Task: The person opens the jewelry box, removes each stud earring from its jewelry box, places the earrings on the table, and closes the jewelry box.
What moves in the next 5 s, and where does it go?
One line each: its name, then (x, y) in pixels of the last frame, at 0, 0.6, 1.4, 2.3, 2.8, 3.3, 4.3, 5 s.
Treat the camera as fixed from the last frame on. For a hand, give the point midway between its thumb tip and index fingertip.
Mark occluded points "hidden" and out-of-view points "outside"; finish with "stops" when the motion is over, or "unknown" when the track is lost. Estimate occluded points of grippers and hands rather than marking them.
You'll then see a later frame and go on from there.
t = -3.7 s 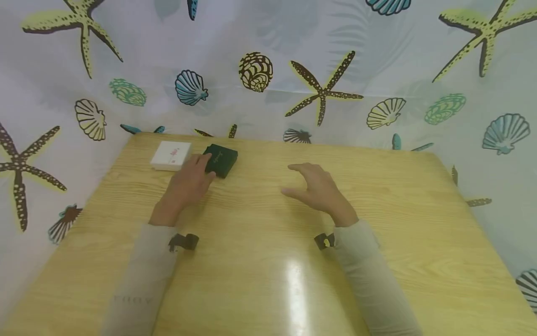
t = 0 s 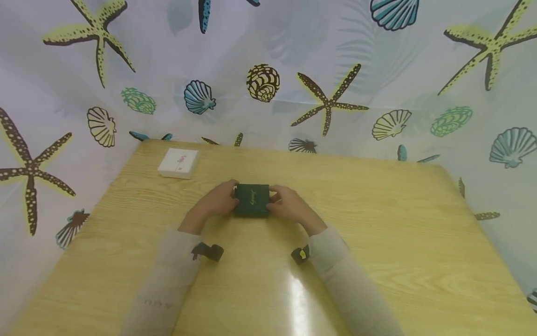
dark green jewelry box lid: (253, 198) (266, 209) (261, 209) (265, 209) (267, 209) stops
dark jewelry box base with black insert: (252, 205) (265, 215) (256, 216) (258, 219) stops
left hand: (241, 189) (253, 198) (255, 211) (259, 209) stops
right hand: (270, 195) (282, 205) (267, 208) (267, 209) (268, 209) stops

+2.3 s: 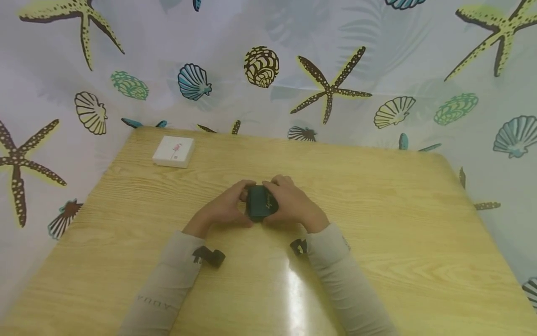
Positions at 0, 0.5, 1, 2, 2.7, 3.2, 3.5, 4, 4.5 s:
dark green jewelry box lid: (263, 200) (266, 200) (268, 199) (269, 197) (273, 196) (274, 197) (286, 192) (308, 183) (326, 171)
dark jewelry box base with black insert: (256, 210) (257, 210) (257, 210) (258, 210) (259, 209) (259, 208) (267, 208) stops
right hand: (265, 200) (267, 200) (268, 200) (269, 199) (270, 198) (272, 196) (283, 190) (309, 181) (330, 170)

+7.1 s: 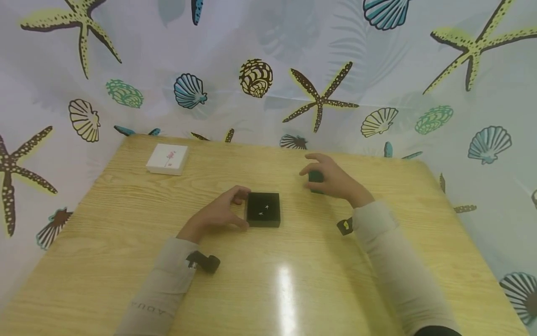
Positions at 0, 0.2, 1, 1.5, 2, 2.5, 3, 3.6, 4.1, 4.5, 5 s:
small stud earring: (267, 207) (267, 207) (267, 207) (267, 207) (267, 207) (266, 205) (267, 205) (272, 200) (286, 199) (295, 195) (307, 198)
right hand: (303, 181) (294, 188) (270, 205) (269, 207) (269, 208) (269, 207) (270, 205) (274, 201) (287, 197) (297, 193) (307, 197)

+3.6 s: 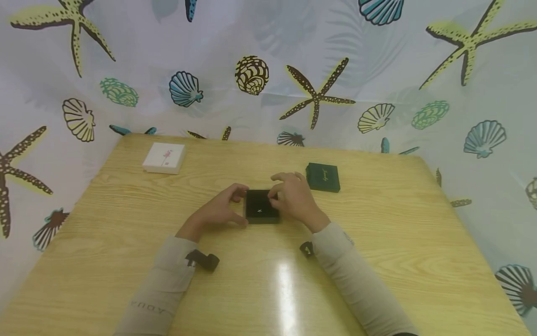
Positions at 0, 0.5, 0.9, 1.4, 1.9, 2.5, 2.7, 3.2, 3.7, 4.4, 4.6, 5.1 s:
small stud earring: (269, 198) (284, 196) (293, 192) (304, 195) (314, 198) (314, 199) (315, 199) (316, 198) (316, 198) hidden hidden hidden
right hand: (272, 198) (285, 194) (294, 190) (305, 195) (314, 198) (315, 199) (316, 199) (318, 200) (320, 198) (303, 190) (292, 193) (268, 202)

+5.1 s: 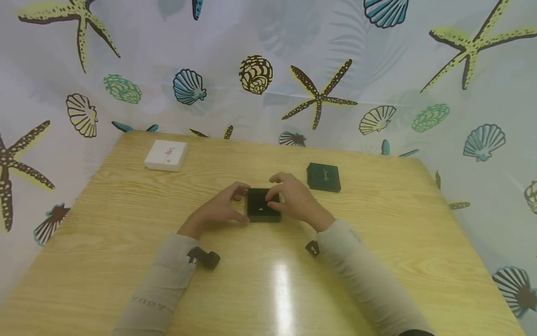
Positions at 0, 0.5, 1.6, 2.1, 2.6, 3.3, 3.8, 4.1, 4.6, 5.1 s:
small stud earring: (261, 209) (261, 209) hidden hidden (262, 207) (264, 206) (267, 205) (271, 203) (275, 202) (279, 201)

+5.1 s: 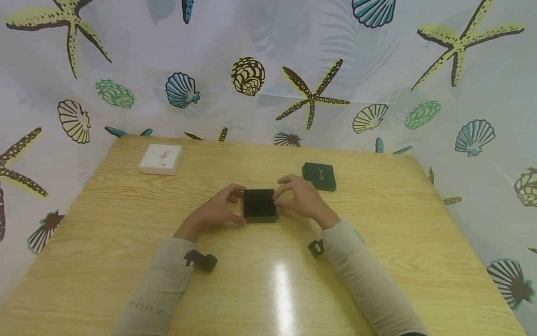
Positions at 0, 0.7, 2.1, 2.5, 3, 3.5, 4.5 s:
small stud earring: (274, 202) (287, 197) (310, 200) (317, 199) (318, 200) (319, 201) hidden
right hand: (276, 200) (288, 196) (310, 199) (315, 197) (318, 198) (320, 198) (315, 176)

